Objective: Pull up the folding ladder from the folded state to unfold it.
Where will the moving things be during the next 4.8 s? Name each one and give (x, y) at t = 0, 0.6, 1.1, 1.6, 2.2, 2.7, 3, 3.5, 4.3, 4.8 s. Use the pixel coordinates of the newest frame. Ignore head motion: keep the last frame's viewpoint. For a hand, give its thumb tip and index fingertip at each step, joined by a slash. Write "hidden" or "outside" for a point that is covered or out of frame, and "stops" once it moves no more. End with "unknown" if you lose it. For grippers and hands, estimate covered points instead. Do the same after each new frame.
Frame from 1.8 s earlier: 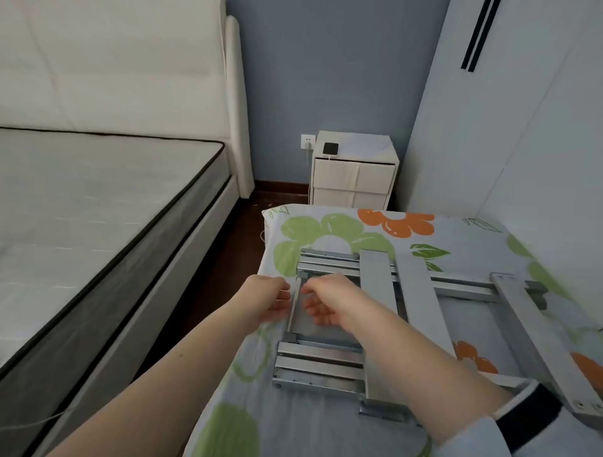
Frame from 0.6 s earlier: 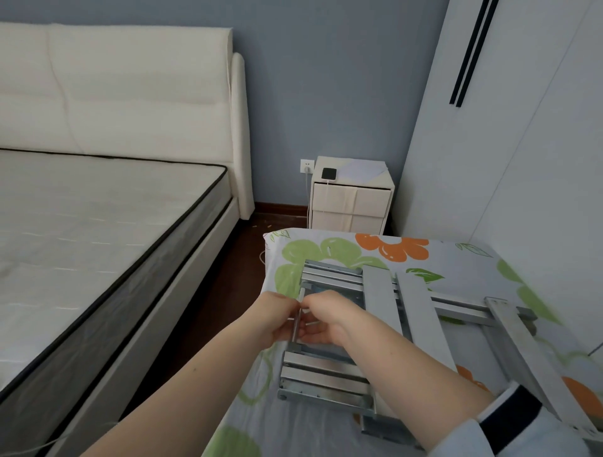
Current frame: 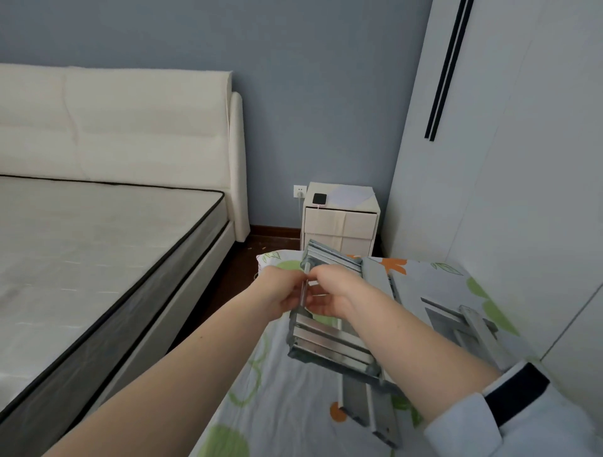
silver aluminum folding ladder stool: (386, 339) (377, 324) (413, 292) (454, 257) (417, 243) (406, 247) (429, 255) (423, 252) (406, 258) (398, 258)
left hand: (305, 280)/(305, 283) (334, 246)/(344, 252) (377, 216)/(394, 225) (432, 169)/(445, 177) (446, 93)/(474, 99) (431, 91)/(451, 99) (452, 103)/(471, 111) (442, 117)/(464, 125) (419, 111)/(447, 129) (382, 217)/(360, 250)
right hand: (309, 281)/(301, 284) (339, 245)/(340, 251) (371, 214)/(369, 218) (427, 166)/(432, 171) (444, 90)/(458, 89) (423, 90)/(434, 86) (442, 97)/(450, 104) (446, 121)/(437, 128) (424, 118)/(424, 120) (423, 115)/(415, 122)

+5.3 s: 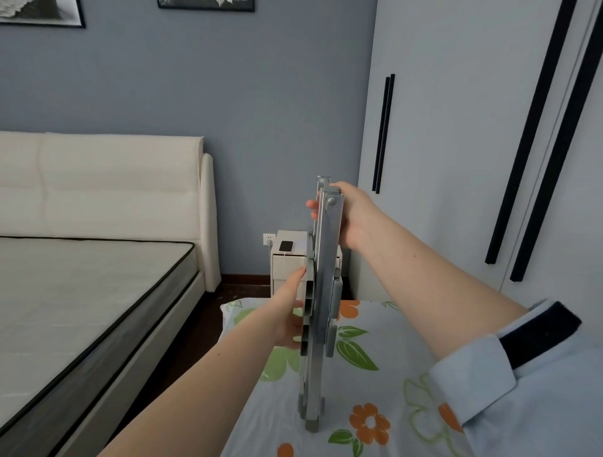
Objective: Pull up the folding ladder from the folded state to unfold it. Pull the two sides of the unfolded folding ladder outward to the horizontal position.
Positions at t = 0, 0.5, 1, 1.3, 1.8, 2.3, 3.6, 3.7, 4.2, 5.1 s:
silver aluminum folding ladder stool: (322, 300) (317, 298) (320, 299) (322, 301) (317, 302) (302, 292) (313, 279) (316, 280) (311, 285) (321, 286)
left hand: (310, 269)/(317, 305) (296, 263)/(297, 300) (300, 262)/(305, 300) (303, 260)/(303, 298) (296, 264)/(301, 302) (275, 262)/(286, 296) (282, 237)/(278, 278) (279, 235)/(273, 276) (279, 238)/(289, 270) (282, 241)/(269, 268)
right hand: (326, 193)/(318, 201) (331, 190)/(322, 204) (319, 294)/(307, 314) (318, 291)/(310, 311) (323, 293)/(312, 314) (348, 266)/(337, 296) (361, 255)/(360, 284) (363, 255)/(361, 283) (362, 256)/(358, 286) (375, 250)/(380, 270)

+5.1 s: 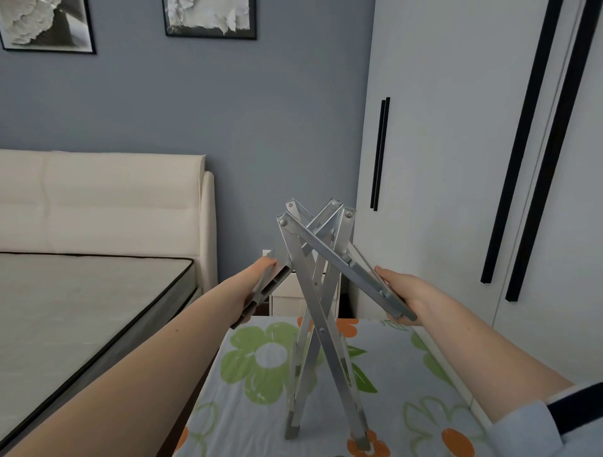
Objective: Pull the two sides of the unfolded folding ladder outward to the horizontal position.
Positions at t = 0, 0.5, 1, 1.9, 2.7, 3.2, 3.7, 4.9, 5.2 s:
silver aluminum folding ladder stool: (318, 306) (319, 302) (319, 304) (322, 302) (327, 304) (327, 304) (326, 303) (333, 306) (337, 308)
left hand: (278, 261)/(266, 287) (279, 257)/(269, 282) (278, 251)/(260, 277) (273, 233)/(250, 255) (271, 226)/(244, 240) (263, 223)/(238, 229) (259, 206)/(235, 212) (278, 215)/(254, 217) (287, 218)/(261, 221)
right hand: (371, 269)/(376, 290) (376, 268)/(381, 288) (380, 263)/(384, 283) (394, 247)/(405, 269) (407, 233)/(422, 256) (412, 222)/(429, 244) (412, 211)/(432, 233) (417, 208)/(440, 228) (418, 211)/(441, 230)

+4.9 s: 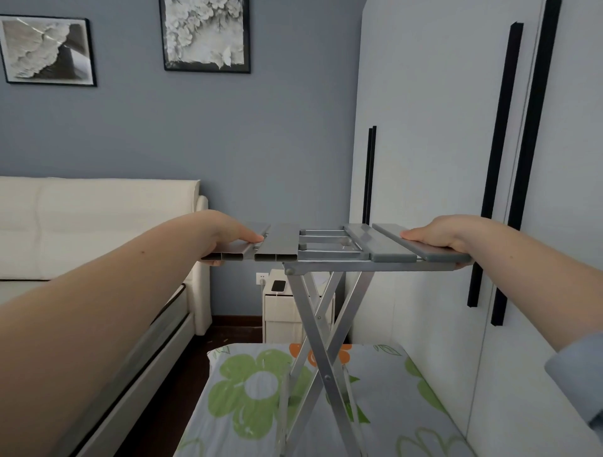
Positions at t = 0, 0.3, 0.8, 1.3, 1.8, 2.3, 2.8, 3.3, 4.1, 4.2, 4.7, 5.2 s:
silver aluminum folding ladder stool: (318, 335) (322, 337) (323, 339) (323, 341) (325, 344) (326, 345) (327, 348) (328, 351) (329, 353) (330, 353) (331, 356) (335, 360)
left hand: (264, 244)/(240, 246) (272, 247)/(247, 250) (272, 248)/(246, 252) (277, 250)/(252, 254) (279, 252)/(255, 256) (274, 249)/(258, 257) (275, 252)/(260, 255) (267, 254)/(257, 259) (261, 257)/(261, 259) (262, 257)/(261, 258) (273, 255)/(272, 258) (275, 262)/(273, 265)
right hand: (399, 235)/(421, 254) (400, 237)/(422, 257) (397, 239)/(419, 257) (394, 241)/(417, 259) (397, 245)/(417, 265) (398, 247)/(418, 266) (395, 249)/(413, 268) (394, 250)/(410, 269) (410, 263)/(410, 268) (410, 264)/(409, 270) (409, 264)/(409, 269) (410, 271)/(408, 274)

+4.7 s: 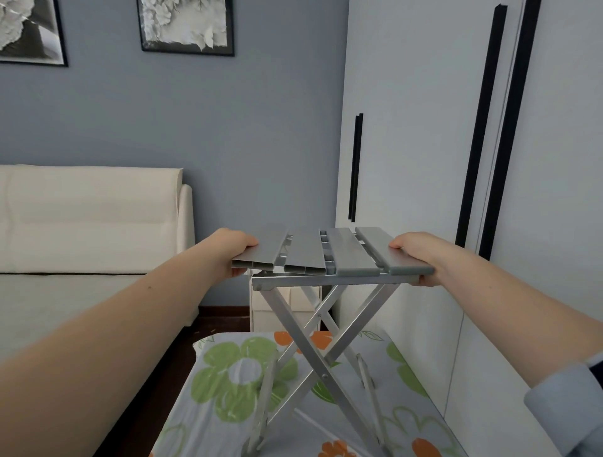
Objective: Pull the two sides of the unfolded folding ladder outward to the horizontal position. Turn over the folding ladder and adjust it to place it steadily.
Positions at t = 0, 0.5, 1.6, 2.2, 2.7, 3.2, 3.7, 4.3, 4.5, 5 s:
silver aluminum folding ladder stool: (314, 341) (318, 345) (318, 346) (319, 354) (319, 350) (319, 354) (319, 354) (321, 329) (315, 324) (313, 338)
left hand: (256, 243)/(255, 245) (258, 250)/(256, 252) (265, 258)/(272, 266) (263, 259)/(271, 268) (257, 262)/(279, 291) (258, 267)/(270, 281) (263, 265)/(264, 268) (272, 254)/(271, 253) (279, 246)/(281, 243) (297, 262)/(296, 272)
right hand: (391, 250)/(391, 254) (392, 256)/(390, 260) (391, 262)/(390, 270) (371, 228)/(363, 233) (336, 275)/(319, 301) (325, 262)/(324, 265) (327, 266)/(328, 268) (343, 251)/(339, 250) (352, 241)/(353, 242) (357, 254)/(352, 251)

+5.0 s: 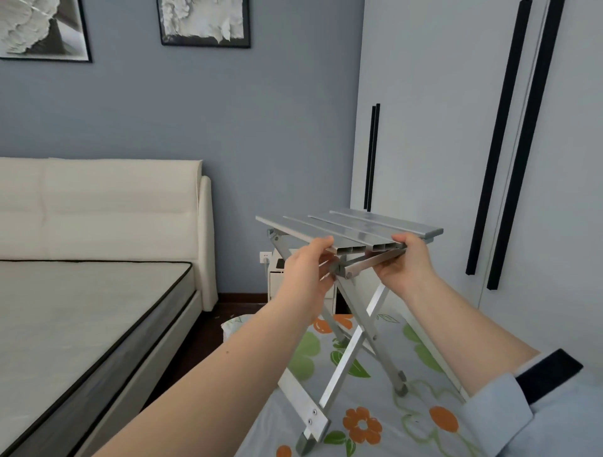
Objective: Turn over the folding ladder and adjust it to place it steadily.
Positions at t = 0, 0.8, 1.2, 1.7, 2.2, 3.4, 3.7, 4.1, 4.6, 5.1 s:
silver aluminum folding ladder stool: (347, 311) (344, 315) (342, 313) (341, 302) (337, 293) (334, 291) (334, 293) (335, 298) (336, 310) (340, 311)
left hand: (333, 243)/(332, 252) (312, 246)/(300, 256) (285, 235)/(266, 244) (278, 228)/(287, 239) (277, 219)/(282, 229) (260, 233)/(284, 248) (273, 241)/(288, 251) (272, 244)/(286, 253) (273, 245)/(285, 254) (281, 244)/(290, 252)
right hand: (385, 237)/(380, 235) (389, 235)/(380, 242) (363, 249)/(368, 249) (364, 251)/(365, 254) (376, 243)/(376, 245) (390, 231)/(386, 234) (389, 237)/(387, 241) (391, 239)/(390, 244) (409, 232)/(398, 242) (408, 241)/(406, 238)

